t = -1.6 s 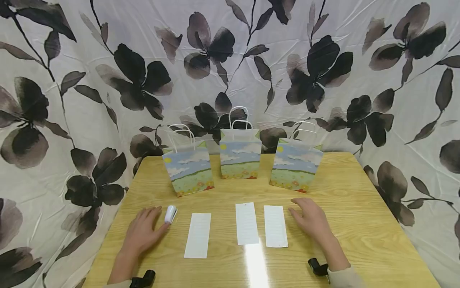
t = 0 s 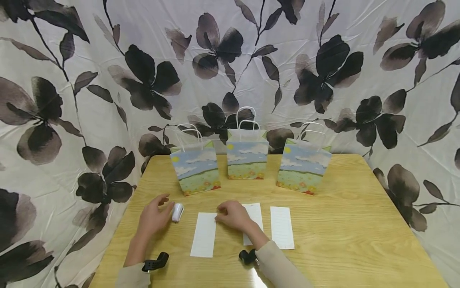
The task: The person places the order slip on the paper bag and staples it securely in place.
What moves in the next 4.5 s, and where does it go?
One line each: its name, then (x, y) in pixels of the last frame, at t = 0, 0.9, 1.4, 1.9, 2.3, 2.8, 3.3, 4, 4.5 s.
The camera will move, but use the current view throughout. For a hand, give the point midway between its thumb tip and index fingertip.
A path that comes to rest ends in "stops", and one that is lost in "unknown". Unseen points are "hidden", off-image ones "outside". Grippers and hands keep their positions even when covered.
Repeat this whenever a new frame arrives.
white order slip: (204, 234) (204, 234) (204, 234) (210, 229) (214, 223) (209, 195) (205, 181) (196, 170) (195, 167)
left hand: (166, 196) (162, 161) (167, 147) (174, 151) stops
right hand: (209, 212) (205, 214) (206, 215) (208, 210) (206, 203) (203, 180) (197, 168) (192, 160) (190, 156)

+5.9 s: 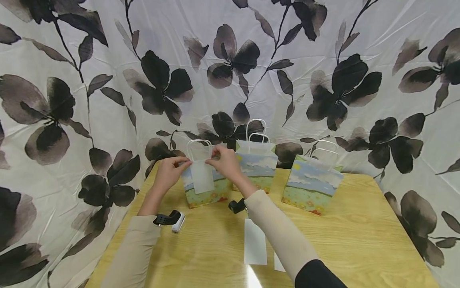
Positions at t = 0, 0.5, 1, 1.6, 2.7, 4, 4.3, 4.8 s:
small white stapler: (178, 223) (178, 223) (178, 223) (178, 223) (179, 220) (177, 213) (177, 209) (172, 193)
left hand: (186, 161) (186, 160) (183, 161) (171, 199) (178, 214) (177, 207) (176, 203) (171, 191)

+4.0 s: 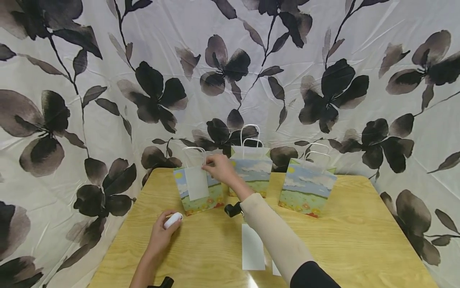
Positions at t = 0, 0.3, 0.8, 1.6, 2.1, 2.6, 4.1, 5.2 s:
small white stapler: (173, 220) (173, 216) (168, 200) (173, 172) (188, 163) (194, 162) stops
left hand: (174, 213) (172, 210) (167, 197) (170, 168) (185, 161) (192, 162) stops

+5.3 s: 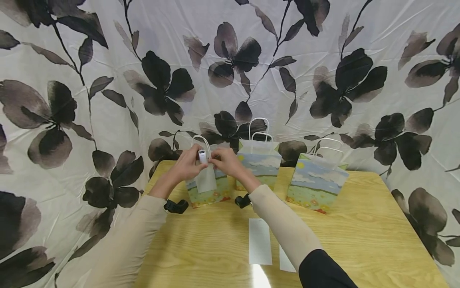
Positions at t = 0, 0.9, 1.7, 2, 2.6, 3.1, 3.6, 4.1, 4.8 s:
small white stapler: (203, 158) (200, 157) (199, 156) (195, 150) (184, 160) (182, 188) (183, 205) (185, 214) (183, 220)
left hand: (200, 158) (198, 159) (196, 157) (192, 152) (182, 160) (180, 185) (179, 202) (183, 210) (182, 214)
right hand: (202, 161) (198, 163) (196, 160) (198, 159) (201, 154) (209, 155) (220, 169) (240, 194) (252, 209)

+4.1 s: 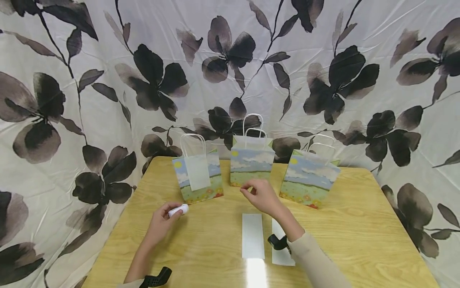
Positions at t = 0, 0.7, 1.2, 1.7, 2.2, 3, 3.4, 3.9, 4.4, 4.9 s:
small white stapler: (178, 210) (177, 216) (172, 220) (170, 223) stops
white order slip: (253, 235) (253, 235) (253, 235) (253, 235) (253, 235) (253, 238) (252, 229) (253, 218) (252, 190) (252, 175)
left hand: (177, 206) (176, 210) (171, 216) (169, 219) (165, 217) (197, 211) (213, 212) (225, 201) (231, 177) (236, 162)
right hand: (233, 190) (245, 205) (254, 215) (254, 217) (252, 214) (254, 214) (255, 208) (251, 199) (251, 177) (252, 163)

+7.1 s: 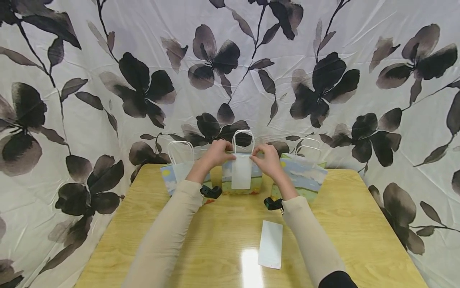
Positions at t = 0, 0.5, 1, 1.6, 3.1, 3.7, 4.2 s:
left hand: (229, 154) (228, 158) (228, 158) (227, 157) (158, 221) (151, 227) (157, 230)

